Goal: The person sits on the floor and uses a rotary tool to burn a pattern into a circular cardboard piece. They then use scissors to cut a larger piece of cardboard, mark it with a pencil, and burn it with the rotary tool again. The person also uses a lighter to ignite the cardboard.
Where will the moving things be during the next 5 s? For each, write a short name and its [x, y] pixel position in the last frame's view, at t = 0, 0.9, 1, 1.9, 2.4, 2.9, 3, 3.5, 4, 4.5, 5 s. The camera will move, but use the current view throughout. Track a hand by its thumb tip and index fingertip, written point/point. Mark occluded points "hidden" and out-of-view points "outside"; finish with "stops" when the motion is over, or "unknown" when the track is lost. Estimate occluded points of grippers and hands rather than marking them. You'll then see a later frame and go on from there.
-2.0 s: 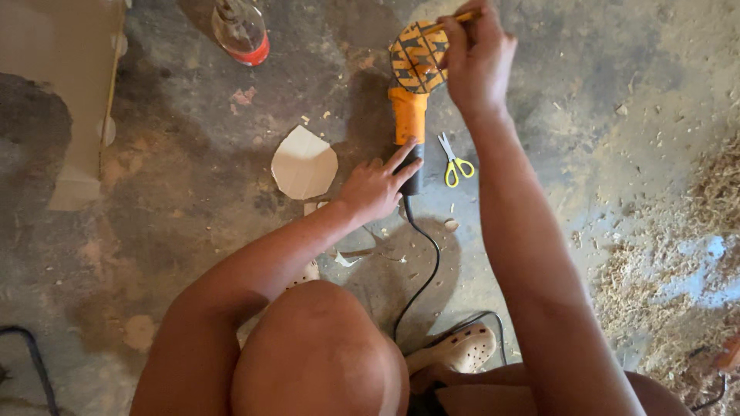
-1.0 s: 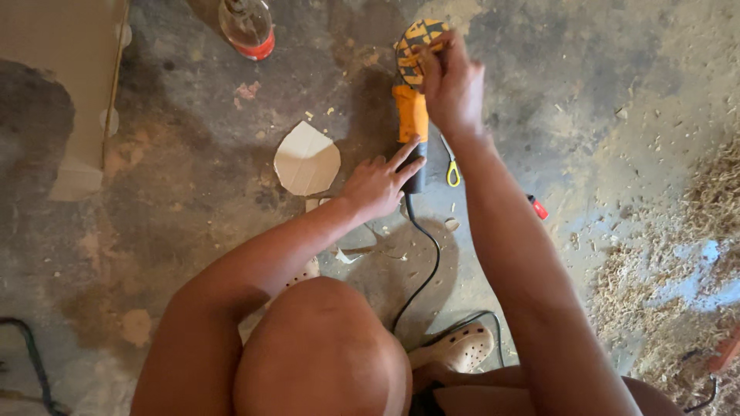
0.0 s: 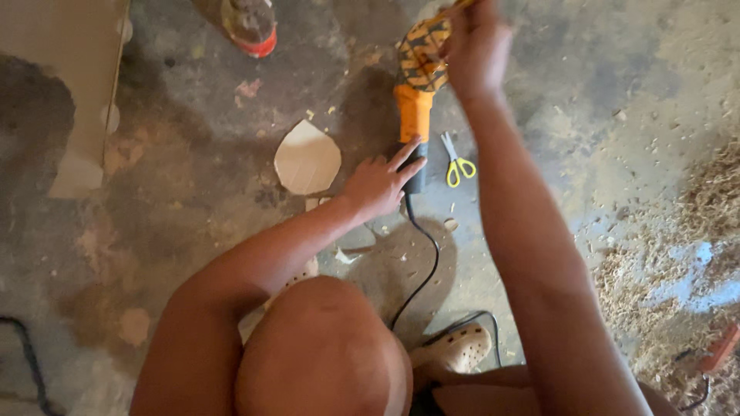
loose round cardboard cutout: [306, 159] [306, 159] [306, 159] [306, 159] [306, 159] [306, 159] [306, 159] [299, 156] [287, 185] [372, 146] [392, 161]
yellow pencil: [454, 9] [476, 22] [485, 17] [476, 42] [483, 62] [456, 78] [434, 94] [480, 145] [439, 152] [403, 170] [424, 160]
left hand: [402, 194]/[427, 157] [398, 190]/[425, 157] [398, 189]/[425, 157] [401, 191]/[426, 158] [398, 192]/[422, 161] [400, 192]/[424, 161] [398, 192]/[423, 161] [331, 179]/[338, 126] [284, 175]/[285, 149] [354, 140]/[356, 133] [370, 157]/[373, 156]
right hand: [453, 6]/[453, 8] [477, 20]/[481, 19] [484, 18]/[488, 16] [487, 35]/[494, 34] [487, 63]/[492, 63] [463, 79]/[466, 81] [436, 90]/[442, 88] [487, 144]/[489, 145] [446, 153]/[449, 153] [401, 172]/[402, 162] [423, 160]/[425, 156]

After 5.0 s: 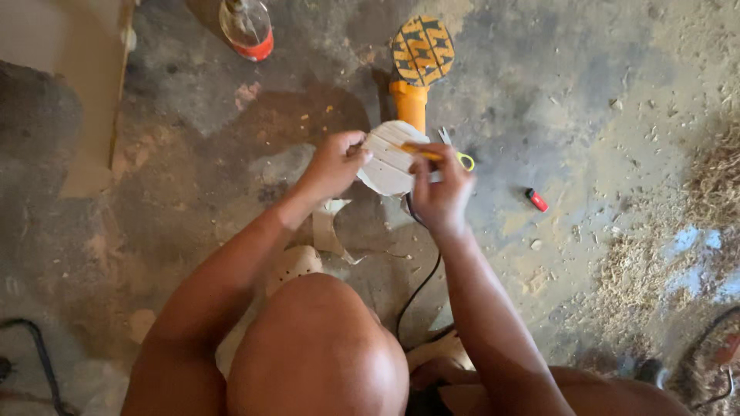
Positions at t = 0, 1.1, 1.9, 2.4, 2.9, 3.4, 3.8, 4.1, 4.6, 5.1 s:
loose round cardboard cutout: [391, 157] [402, 136] [406, 142] [413, 134] [407, 152] [399, 162] [406, 145] [409, 149] [406, 147] [403, 154]
yellow pencil: [421, 153] [425, 146] [433, 149] [421, 155] [471, 157] [422, 156] [440, 150] [436, 148] [455, 163] [442, 148]
left hand: [369, 154]/[372, 154] [379, 141]/[384, 143] [385, 153]/[395, 145] [391, 156]/[401, 148] [394, 164]/[403, 154] [379, 155]/[398, 139] [389, 153]/[401, 143] [396, 157]/[406, 144] [394, 152]/[405, 140] [388, 160]/[407, 140]
right hand: [420, 153]/[422, 149] [447, 156]/[445, 156] [437, 153]/[436, 145] [427, 158]/[424, 151] [450, 147]/[451, 143] [418, 156]/[414, 148] [431, 153]/[428, 143] [422, 149]/[414, 142] [445, 155]/[445, 146] [431, 149]/[427, 146]

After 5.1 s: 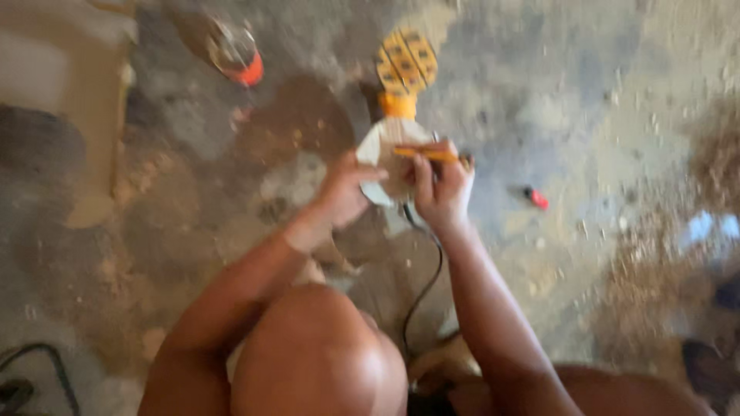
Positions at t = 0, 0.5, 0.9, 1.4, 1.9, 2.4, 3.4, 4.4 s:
loose round cardboard cutout: [393, 162] [397, 169] [395, 170] [398, 171] [380, 193] [387, 169] [399, 157] [383, 177]
yellow pencil: [430, 154] [428, 155] [423, 156] [434, 154] [408, 167] [458, 169] [397, 165] [460, 200]
left hand: [380, 169]/[397, 148] [385, 160]/[401, 149] [382, 159]/[402, 145] [381, 149]/[396, 142] [376, 168]/[387, 151] [376, 156]/[387, 143] [372, 147]/[385, 143] [371, 154]/[380, 140]
right hand: [419, 155]/[415, 153] [423, 158]/[415, 151] [416, 155]/[412, 153] [425, 156]/[420, 153] [407, 168]/[404, 162] [431, 163]/[422, 155] [395, 172]/[389, 162] [454, 188]/[465, 205]

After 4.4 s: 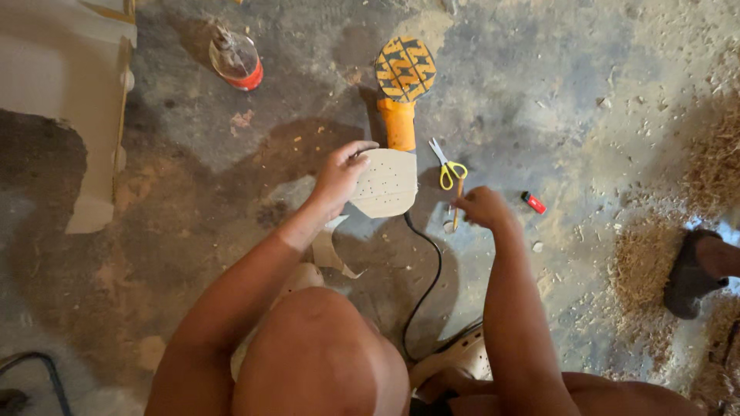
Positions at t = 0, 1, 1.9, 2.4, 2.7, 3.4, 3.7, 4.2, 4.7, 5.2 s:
orange angle grinder with patterned disc: hidden [400, 101] [392, 114] [391, 111] [390, 113] [389, 112] [388, 102] [394, 105] [392, 108] [385, 108]
loose round cardboard cutout: [383, 183] [408, 76] [403, 97] [432, 76] [406, 96] [397, 72] [407, 49] [432, 86] [479, 40] [404, 68]
yellow pencil: [458, 205] [498, 197] stops
left hand: [371, 160]/[379, 146] [411, 160]/[374, 103] [398, 158]/[376, 109] [395, 165]/[370, 109] [395, 155]/[375, 107] [395, 167]/[373, 109] [391, 163]/[374, 111] [399, 157]/[373, 94] [398, 160]/[373, 91] [397, 153]/[375, 96]
right hand: [452, 193]/[463, 209] [373, 101]/[393, 55] [364, 140]/[392, 81] [376, 115]/[412, 58] [361, 142]/[390, 82] [349, 129]/[385, 64] [357, 96]/[393, 36] [449, 99]/[446, 92] [488, 84]/[488, 53] [370, 66]/[414, 33]

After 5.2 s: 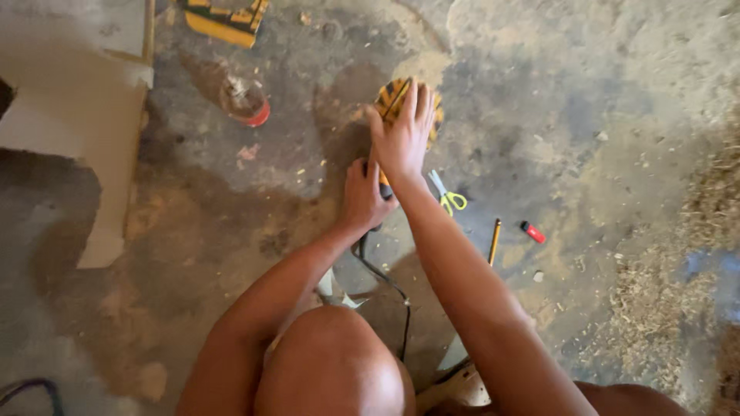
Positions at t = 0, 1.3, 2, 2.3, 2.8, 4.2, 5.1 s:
orange angle grinder with patterned disc: [386, 153] [392, 153] [387, 157] [387, 149] [391, 142] [390, 161] [397, 123]
loose round cardboard cutout: [405, 113] [429, 142] [402, 121] [388, 115] [384, 127] [487, 109] [487, 109]
red lighter: [533, 232] [533, 232] [533, 232] [533, 232] [533, 232] [534, 241] [500, 186]
left hand: [398, 190]/[377, 138] [397, 193]/[375, 136] [397, 194]/[373, 136] [400, 195]/[378, 147] [402, 192]/[383, 150] [398, 201]/[378, 143] [405, 159]/[384, 99]
right hand: [373, 111]/[415, 82] [434, 159]/[426, 157] [392, 135]/[413, 102] [362, 125]/[382, 94] [365, 155]/[382, 120] [529, 218]/[535, 222] [491, 175]/[488, 177]

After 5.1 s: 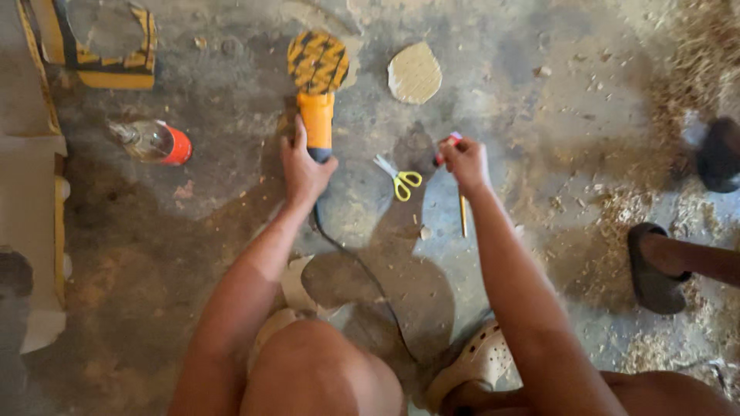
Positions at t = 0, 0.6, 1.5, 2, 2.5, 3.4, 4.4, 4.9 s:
orange angle grinder with patterned disc: [316, 116] [308, 98] [309, 96] [308, 97] [332, 93] [328, 94] [309, 112] [311, 110]
red lighter: [447, 148] [436, 125] [511, 185] [549, 214] [522, 244] [500, 252] [476, 207] [470, 207]
left hand: [337, 149]/[294, 96] [317, 151]/[279, 94] [314, 154]/[279, 98] [312, 149]/[276, 97] [341, 142]/[311, 107] [349, 145]/[324, 131] [326, 175]/[283, 136] [325, 179]/[289, 141]
right hand: [435, 139]/[434, 143] [436, 109]/[432, 133] [433, 85]/[443, 104] [602, 212]/[555, 210] [559, 210]/[518, 226] [524, 207]/[487, 230] [453, 172]/[449, 195] [448, 174]/[446, 196]

